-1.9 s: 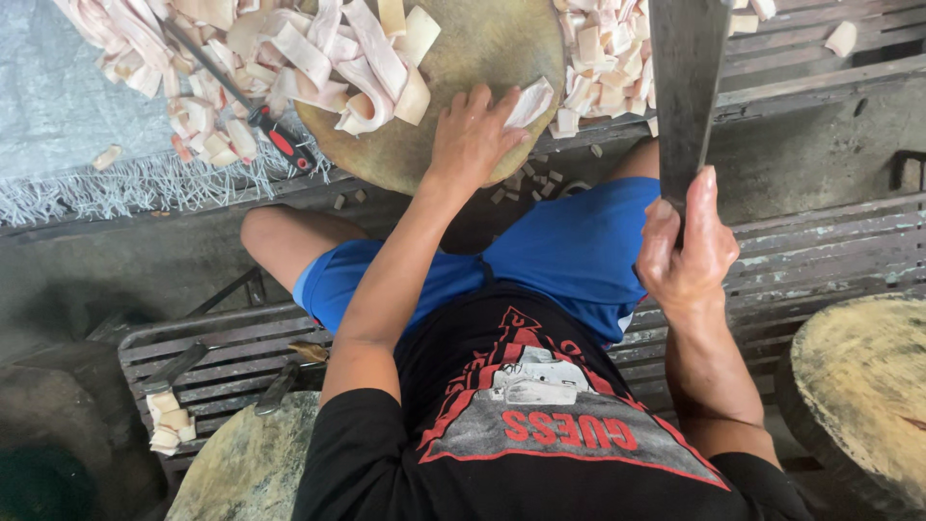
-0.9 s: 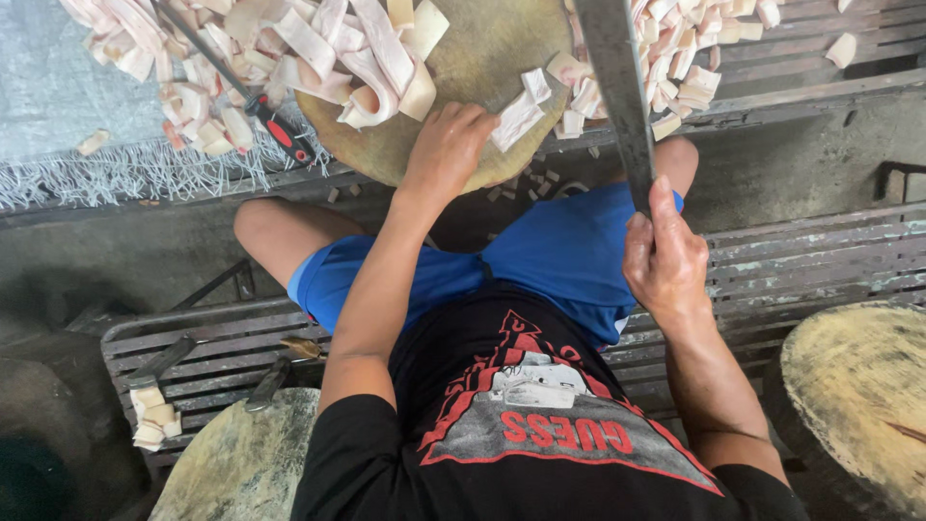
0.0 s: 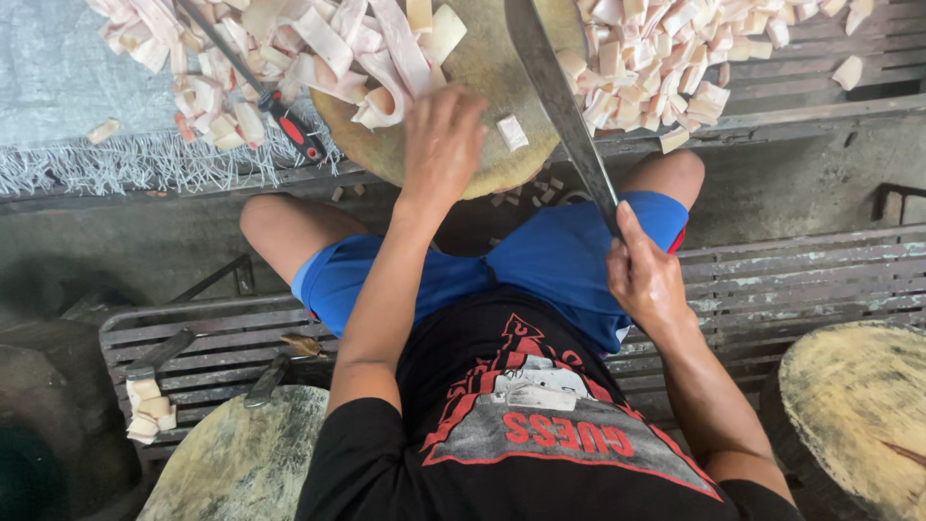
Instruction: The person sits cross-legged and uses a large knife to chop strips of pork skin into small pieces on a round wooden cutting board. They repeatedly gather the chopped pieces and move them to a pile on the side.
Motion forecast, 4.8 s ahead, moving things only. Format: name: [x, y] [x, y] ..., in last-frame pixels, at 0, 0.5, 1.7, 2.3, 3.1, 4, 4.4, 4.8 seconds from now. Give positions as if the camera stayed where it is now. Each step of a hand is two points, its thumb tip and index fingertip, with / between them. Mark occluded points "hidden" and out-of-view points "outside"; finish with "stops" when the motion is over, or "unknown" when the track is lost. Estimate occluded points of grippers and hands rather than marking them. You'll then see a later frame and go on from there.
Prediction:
large knife: [561, 109] [645, 38] [670, 104] [574, 91] [613, 102] [608, 62] [651, 62] [566, 82]
pale pork skin strip: [438, 92] [439, 91] [530, 124] [532, 120] [530, 119] hidden hidden hidden
long pink pork skin strip: [404, 48] [404, 48] [404, 48] [404, 48] [404, 48] [454, 31] [550, 103] [550, 105]
left hand: [478, 136]/[479, 106] [439, 114]/[425, 80] [490, 133]/[498, 122] [500, 144]/[507, 138] [496, 129]/[496, 132] [444, 49]/[441, 0] [529, 127]/[529, 92] [530, 134]/[528, 100]
right hand: [618, 246]/[624, 204] [673, 140]/[682, 95] [661, 226]/[688, 195] [621, 225]/[635, 188] [630, 234]/[649, 195] [643, 174]/[651, 130] [665, 171]/[681, 130] [622, 217]/[623, 166]

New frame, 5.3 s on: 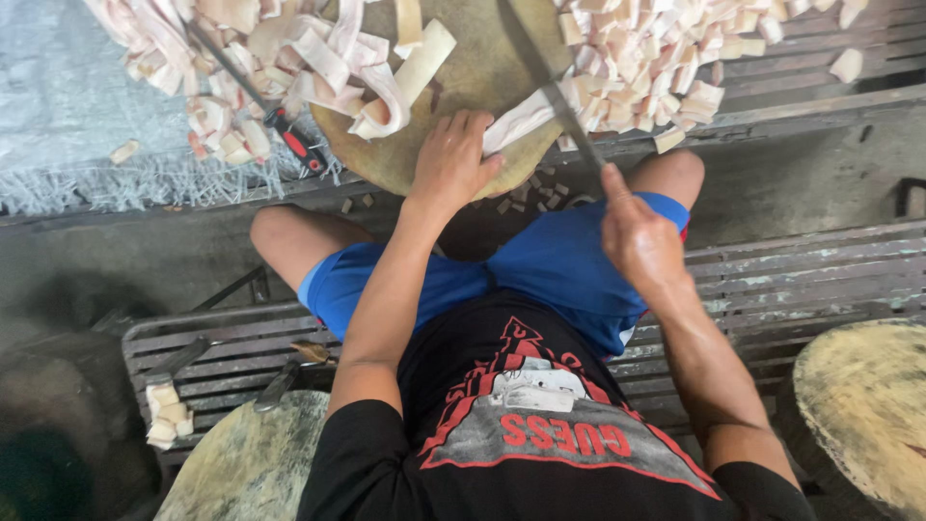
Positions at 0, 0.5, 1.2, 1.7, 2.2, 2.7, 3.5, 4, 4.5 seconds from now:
large knife: [550, 87] [547, 85] [572, 96] [524, 117] [602, 32] [588, 71] [552, 80] [524, 113] [512, 104]
long pink pork skin strip: [521, 119] [510, 119] [501, 128] [499, 120] hidden hidden hidden hidden hidden
cream pork skin strip: [422, 61] [422, 61] [422, 61] [404, 53] [436, 58] [507, 102] [513, 116] [486, 133] [481, 131]
left hand: [494, 152]/[486, 115] [486, 148]/[485, 126] [498, 146]/[485, 129] [428, 90]/[394, 56] [444, 89]/[434, 73] [486, 135]/[493, 131] [511, 139]/[501, 105] [462, 165]/[456, 131] [473, 158]/[464, 134]
right hand: [609, 208]/[613, 159] [610, 205]/[611, 161] [605, 224]/[615, 184] [607, 236]/[603, 197] [648, 134]/[649, 86] [624, 185]/[636, 137] [601, 213]/[607, 170] [591, 229]/[582, 184] [587, 225]/[581, 177]

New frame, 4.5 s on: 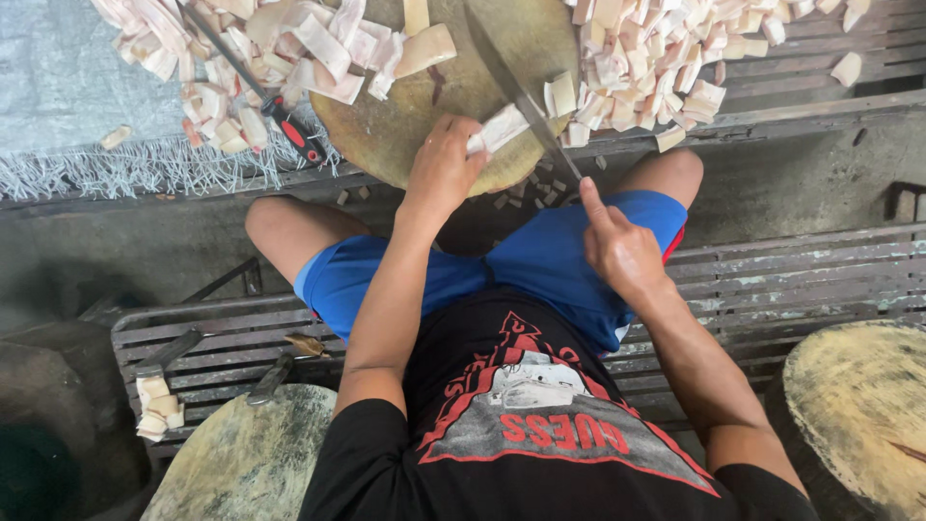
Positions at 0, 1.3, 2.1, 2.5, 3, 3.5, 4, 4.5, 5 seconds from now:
large knife: [525, 104] [550, 107] [598, 41] [652, 44] [684, 91] [623, 97] [572, 90] [522, 127] [510, 131]
curled pork skin strip: [424, 51] [424, 51] [436, 58] [529, 103] [525, 125] [522, 127] [515, 133] [508, 137] [496, 141]
left hand: [483, 157]/[476, 132] [456, 133]/[456, 116] [420, 79]/[409, 64] [518, 111]/[509, 104] [499, 141]/[507, 109] [489, 154]/[498, 122] [492, 157]/[497, 134] [493, 159]/[491, 142] [467, 140]/[461, 122]
right hand: [595, 229]/[591, 181] [591, 244]/[594, 204] [667, 145]/[664, 109] [671, 141]/[686, 97] [673, 209]/[711, 176] [630, 223]/[625, 211] [616, 226]/[625, 184] [596, 251]/[589, 205] [593, 251]/[586, 204]

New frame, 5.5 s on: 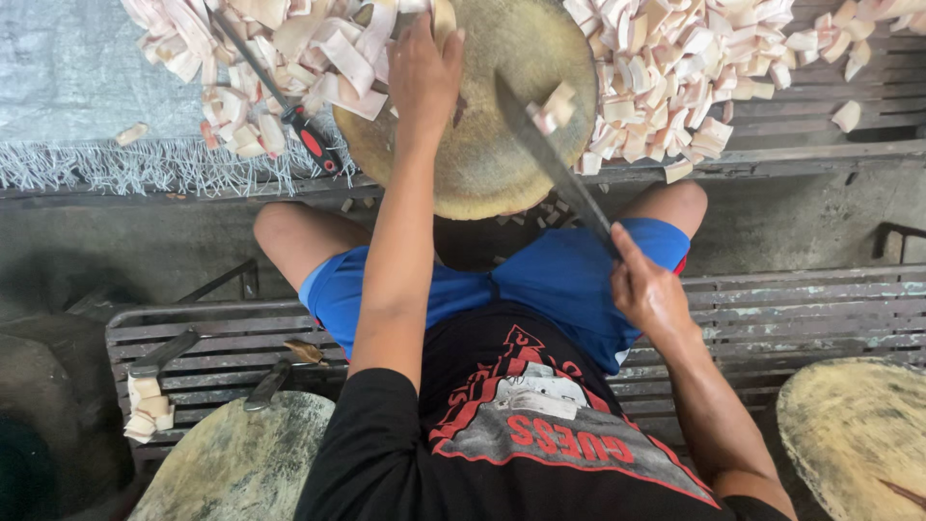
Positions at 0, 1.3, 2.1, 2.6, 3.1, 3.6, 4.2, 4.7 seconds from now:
large knife: [548, 156] [624, 117] [554, 110] [556, 110] [531, 142] [621, 51] [627, 81] [564, 120]
yellowish pork skin strip: [443, 20] [519, 139] [508, 144] [499, 147] [455, 156] hidden hidden hidden
narrow pink pork skin strip: [376, 32] [376, 32] [376, 32] [376, 32] [376, 32] [376, 32] [476, 36] [513, 122]
left hand: [457, 38]/[429, 18] [476, 177]/[485, 144] [471, 160]/[487, 150] [475, 161]/[482, 158] [428, 137]/[434, 122] [410, 96]/[382, 59] [461, 60]/[451, 51] [505, 131]/[497, 112]
right hand: [619, 264]/[619, 225] [646, 234]/[665, 198] [619, 246]/[621, 201] [614, 243]/[621, 202] [607, 268]/[609, 230] [652, 141]/[655, 99] [642, 174]/[652, 127] [610, 240]/[619, 197]

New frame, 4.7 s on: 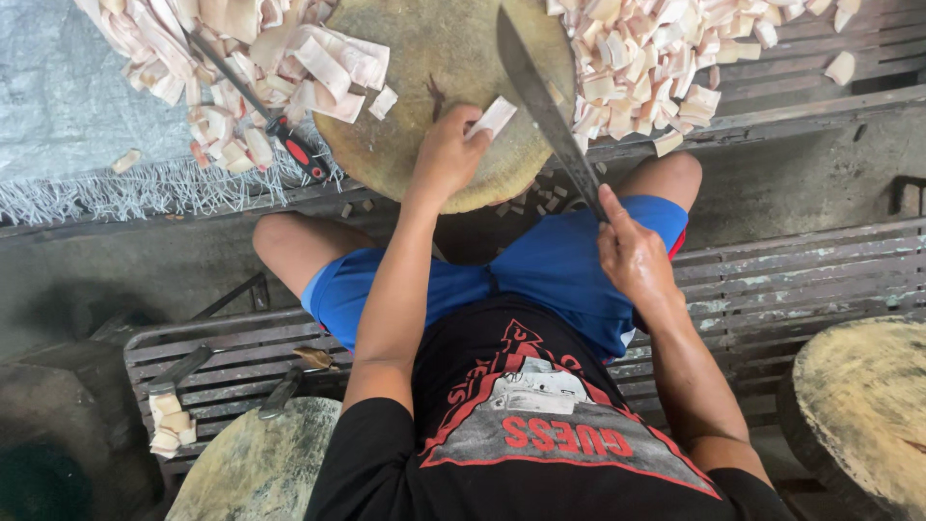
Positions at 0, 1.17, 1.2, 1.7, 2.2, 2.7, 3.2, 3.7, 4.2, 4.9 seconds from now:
large knife: [547, 113] [529, 114] [531, 116] [537, 111] [542, 115] [577, 72] [591, 77] [628, 101] [597, 108] [518, 132]
narrow pink pork skin strip: [492, 120] [506, 137] [504, 142] [502, 142] [494, 151] hidden hidden hidden hidden hidden
pink pork skin strip: [323, 65] [323, 65] [323, 65] [323, 65] [323, 65] [336, 70] [412, 38] [525, 140] [515, 152] [510, 149]
left hand: [489, 129]/[480, 111] [467, 159]/[478, 154] [466, 159]/[478, 156] [477, 156]/[485, 155] [453, 142]/[452, 114] [367, 78]/[321, 59] [416, 69]/[416, 47] [510, 143]/[505, 133] [488, 157]/[484, 142] [494, 148]/[491, 142]
right hand: [604, 230]/[609, 186] [610, 235]/[606, 191] [611, 237]/[607, 192] [609, 242]/[610, 198] [607, 247]/[607, 205] [630, 187]/[633, 146] [637, 184]/[643, 143] [641, 220]/[661, 184] [627, 240]/[628, 201] [605, 254]/[597, 207]

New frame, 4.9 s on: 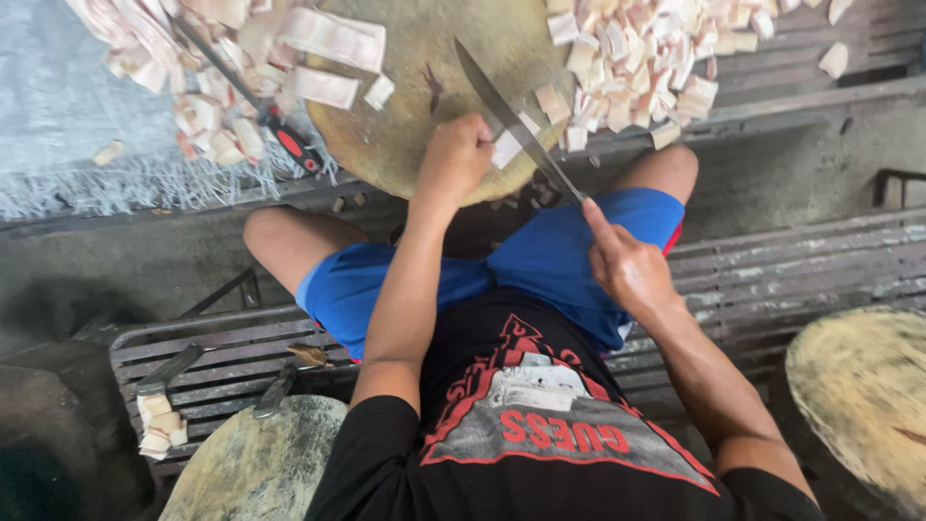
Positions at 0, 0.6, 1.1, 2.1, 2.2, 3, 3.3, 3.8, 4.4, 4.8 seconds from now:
large knife: [515, 126] [544, 108] [572, 55] [661, 89] [607, 83] [586, 87] [526, 115] [525, 96] [538, 93] [514, 105]
broad pork skin strip: hidden hidden hidden [524, 113] [528, 118] [495, 145] [491, 149] [489, 146] [489, 147] [485, 138]
wide pink pork skin slab: [337, 39] [337, 39] [347, 39] [354, 29] stops
left hand: [491, 142]/[487, 136] [366, 70]/[365, 9] [319, 37]/[320, 22] [499, 153]/[511, 129] [501, 156]/[514, 127] [458, 188]/[470, 153] [454, 181]/[464, 162] [460, 175]/[470, 160] [463, 166]/[469, 160] [396, 108]/[394, 77]
right hand: [603, 249]/[595, 203] [609, 244]/[613, 202] [634, 171]/[633, 131] [659, 204]/[688, 169] [630, 211]/[646, 169] [626, 224]/[639, 182] [604, 236]/[600, 188] [610, 237]/[607, 193] [598, 240]/[604, 199] [597, 244]/[596, 202]

